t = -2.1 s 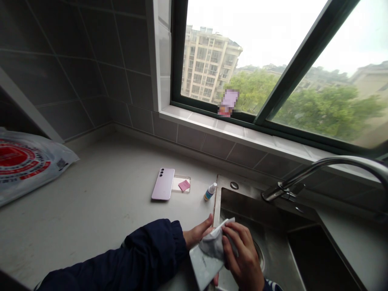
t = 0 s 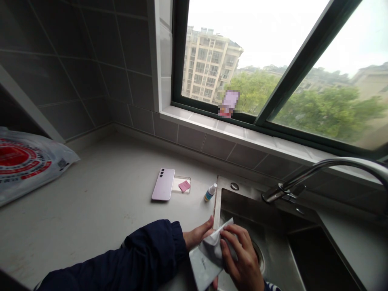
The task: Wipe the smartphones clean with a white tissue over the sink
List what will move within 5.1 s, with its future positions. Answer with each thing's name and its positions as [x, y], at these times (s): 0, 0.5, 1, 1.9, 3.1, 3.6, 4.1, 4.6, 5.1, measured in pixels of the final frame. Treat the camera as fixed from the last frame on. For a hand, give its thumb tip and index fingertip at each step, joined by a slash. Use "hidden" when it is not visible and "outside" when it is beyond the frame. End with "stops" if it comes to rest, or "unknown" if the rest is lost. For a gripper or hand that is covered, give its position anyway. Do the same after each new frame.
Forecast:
right hand: [225, 244]/[220, 233] [229, 240]/[225, 230] [225, 245]/[220, 234] [225, 244]/[221, 235] [223, 247]/[218, 240] [229, 240]/[224, 232] [227, 242]/[222, 234] [231, 239]/[227, 232] [231, 237]/[228, 229]

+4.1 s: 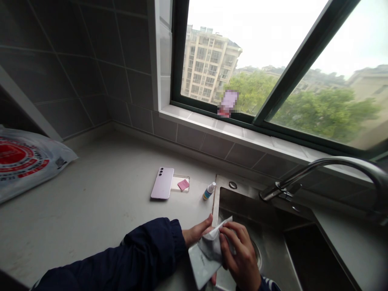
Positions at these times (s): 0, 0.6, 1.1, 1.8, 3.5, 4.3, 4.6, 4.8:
white tissue: [216, 238] [217, 240] [218, 241] [219, 240] [213, 235] [218, 231] [215, 227] [215, 226]
right hand: [225, 239]/[220, 231] [229, 236]/[225, 229] [229, 234]/[226, 227] [231, 233]/[230, 227] [222, 244]/[216, 228] [230, 242]/[225, 232] [220, 243]/[218, 224] [221, 242]/[219, 222]

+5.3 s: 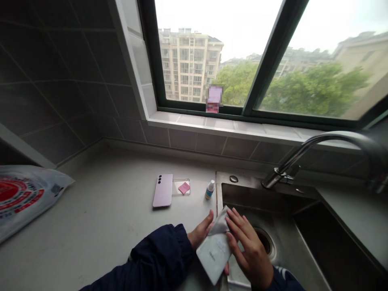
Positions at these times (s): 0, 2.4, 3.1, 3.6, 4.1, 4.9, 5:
white smartphone with black screen: [218, 247] [219, 245] [218, 240] stops
white tissue: [222, 224] [221, 223] [210, 245] [216, 238] [230, 226] [243, 225] [245, 227]
right hand: [231, 237]/[225, 219] [229, 237]/[224, 217] [214, 270]/[210, 258] [224, 249]/[217, 244] [237, 235]/[232, 229] [251, 218]/[249, 219] [250, 217]/[248, 218]

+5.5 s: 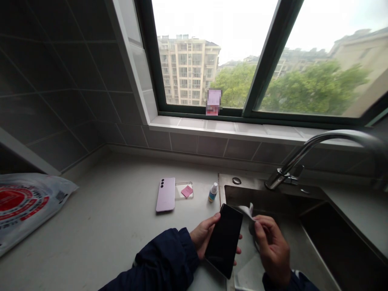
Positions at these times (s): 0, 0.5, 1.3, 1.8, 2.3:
white tissue: [250, 220] [233, 215] [223, 223] [227, 218] [230, 216]
left hand: [218, 211]/[238, 229] [218, 209]/[236, 213] [213, 206]/[232, 216] [213, 205]/[234, 214] [214, 206]/[237, 215]
right hand: [256, 225]/[254, 224] [233, 242]/[227, 223] [219, 256]/[213, 229] [225, 243]/[218, 223] [231, 236]/[222, 221]

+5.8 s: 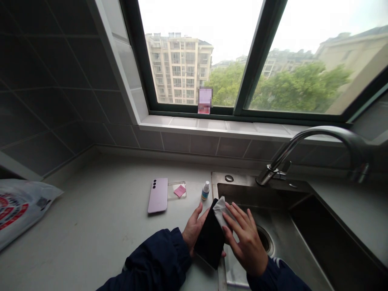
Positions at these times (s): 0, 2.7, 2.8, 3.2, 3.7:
white tissue: [222, 212] [224, 214] [219, 219] [221, 215] [216, 220]
right hand: [227, 227]/[222, 213] [226, 235]/[219, 228] [223, 244]/[215, 240] [221, 240]/[213, 225] [216, 252]/[208, 235]

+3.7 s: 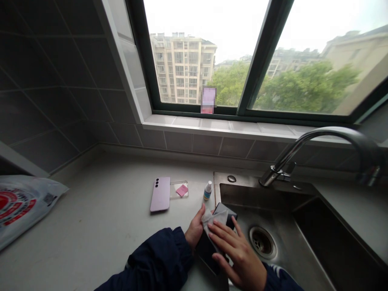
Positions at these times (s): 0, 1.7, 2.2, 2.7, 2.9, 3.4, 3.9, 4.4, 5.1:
white tissue: [218, 221] [217, 223] [207, 233] [226, 211] [227, 207] [222, 218] [213, 228] [224, 222] [224, 218]
right hand: [218, 253]/[209, 235] [222, 251]/[212, 240] [213, 266]/[201, 252] [222, 236]/[219, 215] [225, 233]/[223, 211] [223, 242]/[213, 225] [216, 262]/[206, 247] [219, 244]/[214, 221] [223, 238]/[218, 217]

